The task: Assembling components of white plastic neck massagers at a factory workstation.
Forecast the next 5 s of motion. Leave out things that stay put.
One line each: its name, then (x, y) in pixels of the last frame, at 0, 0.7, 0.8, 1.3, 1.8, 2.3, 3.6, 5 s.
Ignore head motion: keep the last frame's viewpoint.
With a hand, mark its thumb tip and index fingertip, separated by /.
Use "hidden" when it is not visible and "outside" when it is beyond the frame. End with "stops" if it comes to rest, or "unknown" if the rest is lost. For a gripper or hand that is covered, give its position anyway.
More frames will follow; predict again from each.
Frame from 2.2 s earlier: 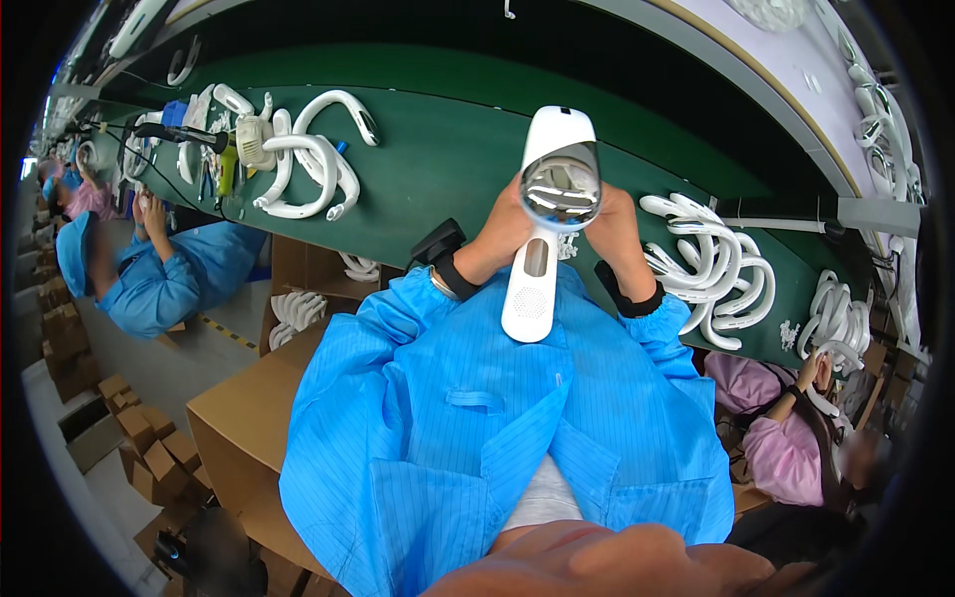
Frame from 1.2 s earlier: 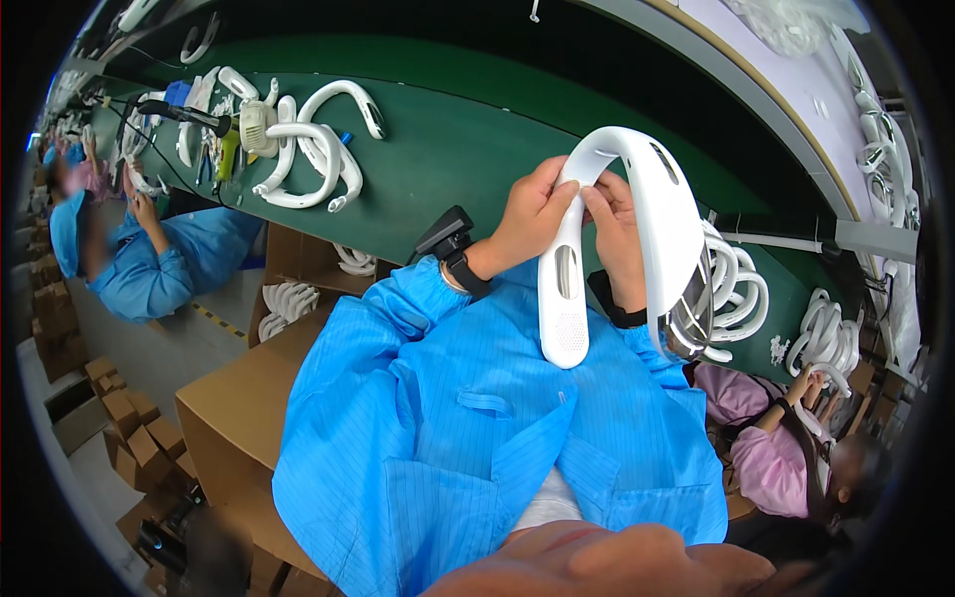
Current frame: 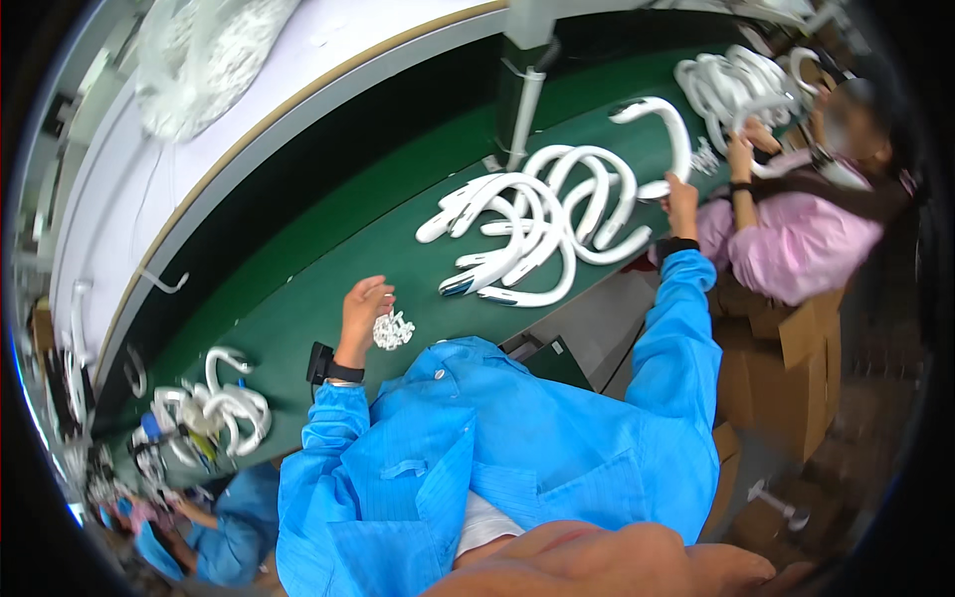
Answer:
white neck massager: (243, 415) (243, 415) (243, 415) (234, 401) (198, 431) (204, 388) (298, 365) (288, 317)
small white plastic cap: hidden hidden hidden hidden hidden hidden (379, 283) (320, 305)
left hand: (384, 287)/(384, 280) (279, 369)/(277, 367) (265, 372)/(262, 369) (275, 410)/(272, 414) (221, 431)/(222, 428) (230, 377)/(223, 369) (326, 375)/(315, 377) (324, 329)/(320, 306)
right hand: (669, 176)/(667, 191) (664, 167)/(676, 166) (614, 174)/(616, 167) (311, 295)/(309, 294) (320, 314)/(319, 302) (402, 305)/(405, 296) (388, 283)/(379, 288) (325, 306)/(316, 300)

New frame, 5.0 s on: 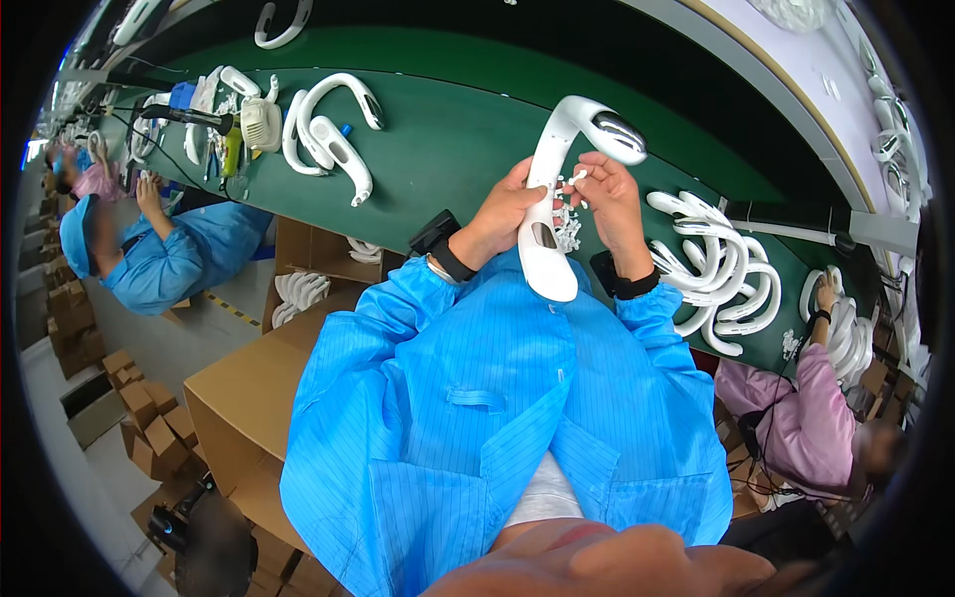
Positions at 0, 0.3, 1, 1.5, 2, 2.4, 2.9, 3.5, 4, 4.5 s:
white neck massager: (555, 157) (569, 152) (591, 149) (597, 148) (599, 149) (593, 164) (729, 264) (782, 320) (784, 310) (784, 310)
white neck massager: (284, 33) (284, 33) (284, 33) (284, 33) (284, 33) (284, 33) (284, 33) (284, 33) (284, 33) outside
small white plastic cap: (579, 176) (575, 185) (561, 187) hidden hidden hidden hidden hidden hidden hidden
left hand: (549, 192)/(553, 164) (559, 195)/(565, 175) (563, 202)/(569, 171) (566, 192)/(574, 170) (568, 187)/(579, 171) (582, 184)/(590, 170) (706, 246)/(711, 224) (465, 166)/(463, 164) (372, 67)/(370, 65) (375, 37)/(371, 46)
right hand: (584, 182)/(578, 167) (581, 190)/(575, 176) (569, 197)/(567, 188) (575, 197)/(587, 181) (577, 187)/(576, 171) (610, 211)/(594, 203) (696, 309)/(691, 290) (764, 326)/(755, 329) (739, 273)/(742, 267) (551, 182)/(555, 166)

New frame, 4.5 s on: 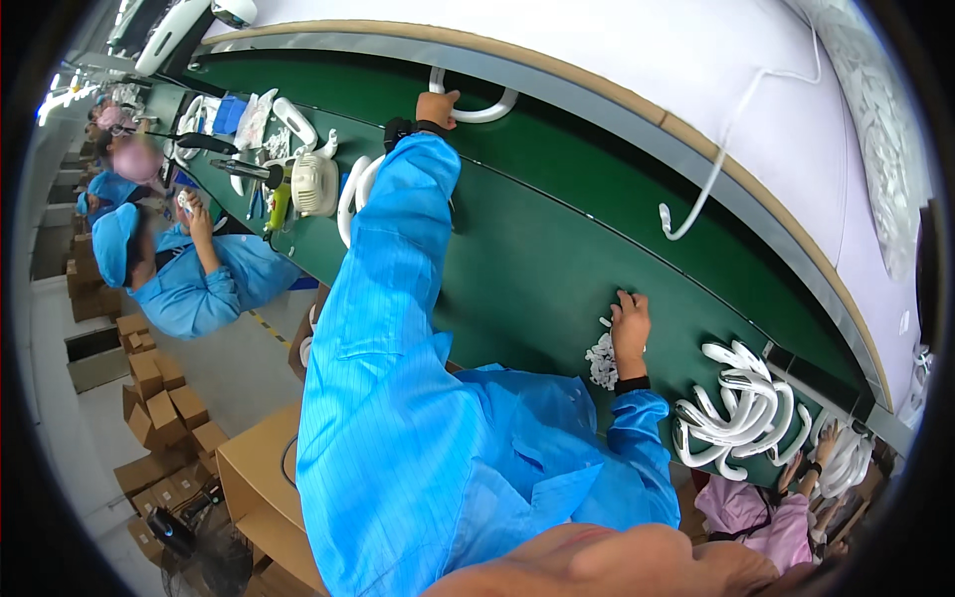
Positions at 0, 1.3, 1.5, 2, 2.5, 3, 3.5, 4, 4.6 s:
white neck massager: (463, 110) (542, 283) (549, 302) (542, 307) (565, 322) (576, 325) (597, 317) (589, 300) (703, 353)
small white plastic cap: hidden (595, 302) (590, 304) (565, 315) hidden hidden hidden hidden hidden
left hand: (452, 99)/(446, 108) (545, 311)/(523, 289) (538, 333)/(537, 308) (545, 330)/(541, 305) (562, 333)/(560, 304) (566, 329)/(567, 303) (571, 331)/(575, 310) (579, 310)/(588, 306) (689, 362)/(693, 355)
right hand: (616, 311)/(623, 295) (606, 309)/(599, 301) (600, 311)/(593, 300) (577, 316)/(574, 309) (574, 325)/(568, 319) (573, 351)/(580, 328) (586, 322)/(585, 303) (599, 307)/(588, 300) (649, 424)/(633, 409)

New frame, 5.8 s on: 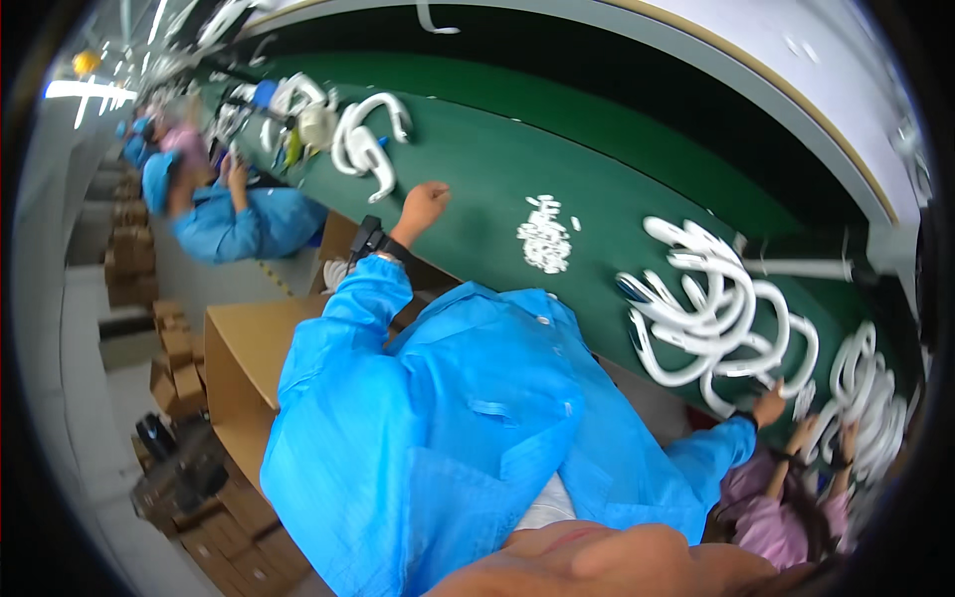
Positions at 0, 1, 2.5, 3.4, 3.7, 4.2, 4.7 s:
white neck massager with open end: (369, 154) (354, 159) (309, 197) (321, 159) (339, 153) (364, 160) (351, 153)
white neck massager: (376, 100) (376, 100) (371, 122) (477, 190) (459, 183) (450, 146) (450, 146)
left hand: (447, 198)/(447, 194) (423, 185)/(408, 161) (308, 229)/(309, 219) (332, 198)/(328, 185) (350, 192)/(351, 178) (358, 180)/(354, 173) (355, 168)/(353, 162)
right hand: (771, 389)/(779, 395) (557, 208)/(558, 201) (353, 169)/(344, 170) (438, 141)/(437, 131) (393, 149)/(400, 131) (372, 179)/(381, 160) (350, 166)/(349, 165)

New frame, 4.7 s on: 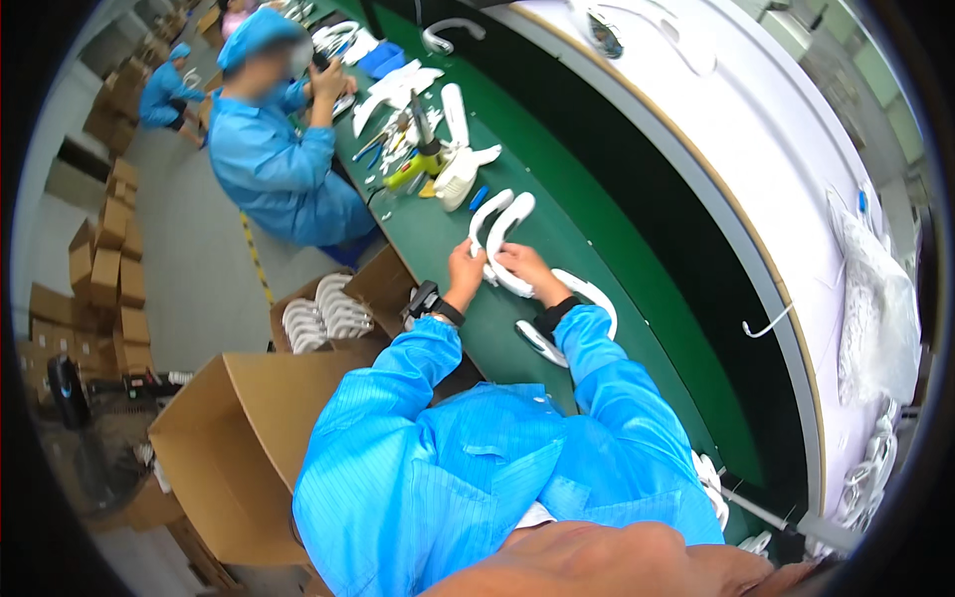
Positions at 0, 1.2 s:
white neck massager with open end: (500, 242) (815, 93)
left hand: (484, 252)/(481, 241) (804, 146)/(820, 114)
right hand: (496, 262)/(488, 252) (820, 91)/(811, 80)

